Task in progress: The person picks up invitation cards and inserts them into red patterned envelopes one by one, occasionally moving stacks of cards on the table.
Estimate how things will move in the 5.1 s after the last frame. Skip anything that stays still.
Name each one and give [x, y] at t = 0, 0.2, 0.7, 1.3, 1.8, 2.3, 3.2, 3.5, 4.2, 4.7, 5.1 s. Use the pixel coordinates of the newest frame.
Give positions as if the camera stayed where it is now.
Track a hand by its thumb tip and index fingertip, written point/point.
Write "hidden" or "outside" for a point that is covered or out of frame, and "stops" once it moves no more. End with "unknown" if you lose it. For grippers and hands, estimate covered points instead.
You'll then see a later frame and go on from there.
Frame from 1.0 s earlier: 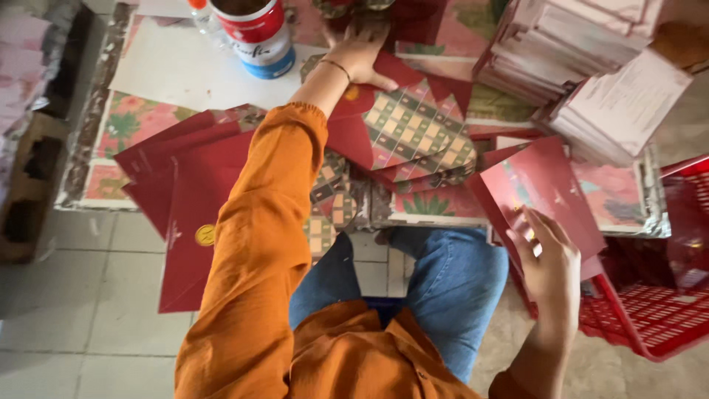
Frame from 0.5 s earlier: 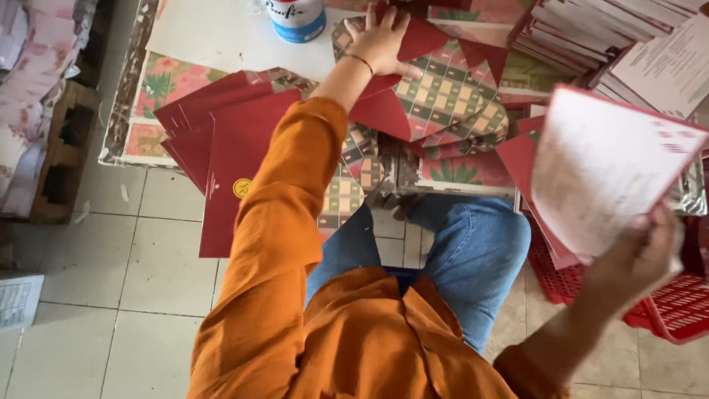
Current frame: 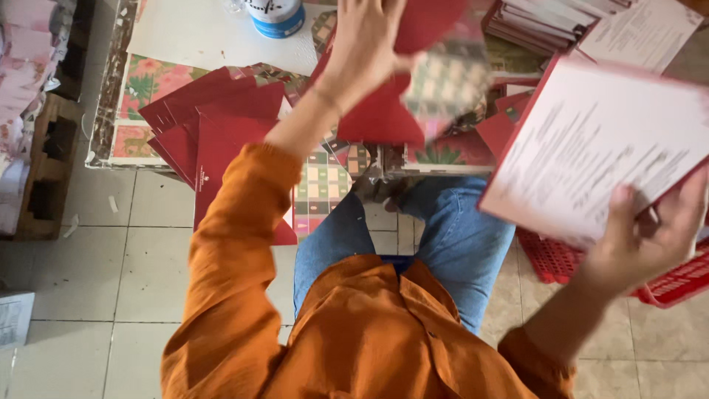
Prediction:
red envelope with patterned flap: [393, 67] [406, 131] [393, 164] [465, 189] [403, 189] [276, 183] [281, 146] stops
red envelope with patterned flap: hidden hidden [385, 63] [385, 63] [385, 63] [385, 63] [385, 63] [386, 60] [385, 121] [385, 176] [388, 173]
red and white invitation card: [598, 155] [579, 132] [521, 185] [486, 211] [415, 193] [283, 178] [304, 128] stops
red and white invitation card: [504, 125] [504, 125] [504, 125] [504, 125] [504, 125] [504, 125] [504, 125] [546, 125] [584, 117] [521, 140] [468, 172]
left hand: [435, 77]/outside [451, 128]/[418, 51] [433, 167]/[400, 80] [484, 191]/[456, 114] [373, 205]/[325, 176] [242, 194]/[190, 182] [359, 64]/outside [416, 47]/outside unknown
right hand: [630, 192]/[703, 179] [594, 166]/[661, 149] [539, 201]/[597, 180] [485, 213]/[526, 182] [427, 215]/[443, 175] [418, 220]/[428, 179] [512, 178]/[536, 157] [515, 178]/[541, 161] [587, 172]/[586, 162] [553, 162]/[591, 126] [494, 191]/[534, 156]

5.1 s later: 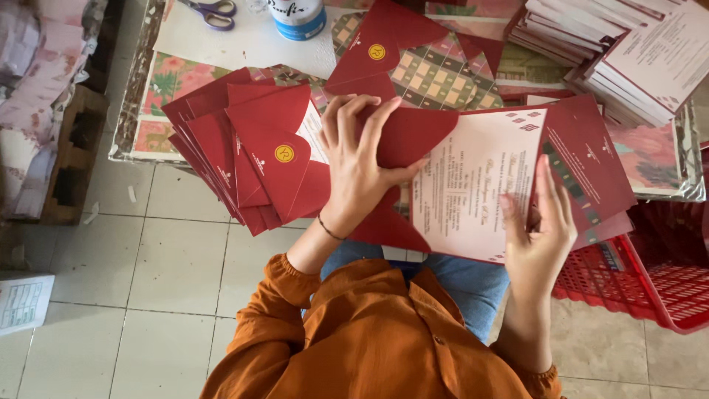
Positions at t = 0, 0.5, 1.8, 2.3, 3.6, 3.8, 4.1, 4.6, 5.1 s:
red envelope with patterned flap: [399, 177] [358, 150] [264, 144] [264, 144] hidden hidden hidden hidden hidden
red envelope with patterned flap: [405, 67] [405, 67] hidden [374, 195] [287, 144] [291, 127] stops
red envelope with patterned flap: hidden hidden hidden [407, 66] [407, 66] [407, 66] [418, 70] [406, 113] [389, 178]
red and white invitation card: [479, 184] [375, 155] [277, 126] [277, 126] hidden hidden hidden hidden hidden
red and white invitation card: [582, 161] [582, 161] [665, 181] [515, 179] [289, 139] [301, 91] stops
red and white invitation card: hidden hidden [569, 157] [569, 157] [569, 157] [569, 157] [571, 157] [689, 149] [514, 190]
left hand: [430, 162]/[395, 108] [360, 139]/[332, 87] unknown
right hand: [505, 202]/[548, 168] [465, 190]/[475, 163] outside [533, 201]/[595, 176] [521, 191]/[555, 162] [522, 194]/[551, 172] [531, 189]/[549, 172] outside [527, 210]/[594, 186]

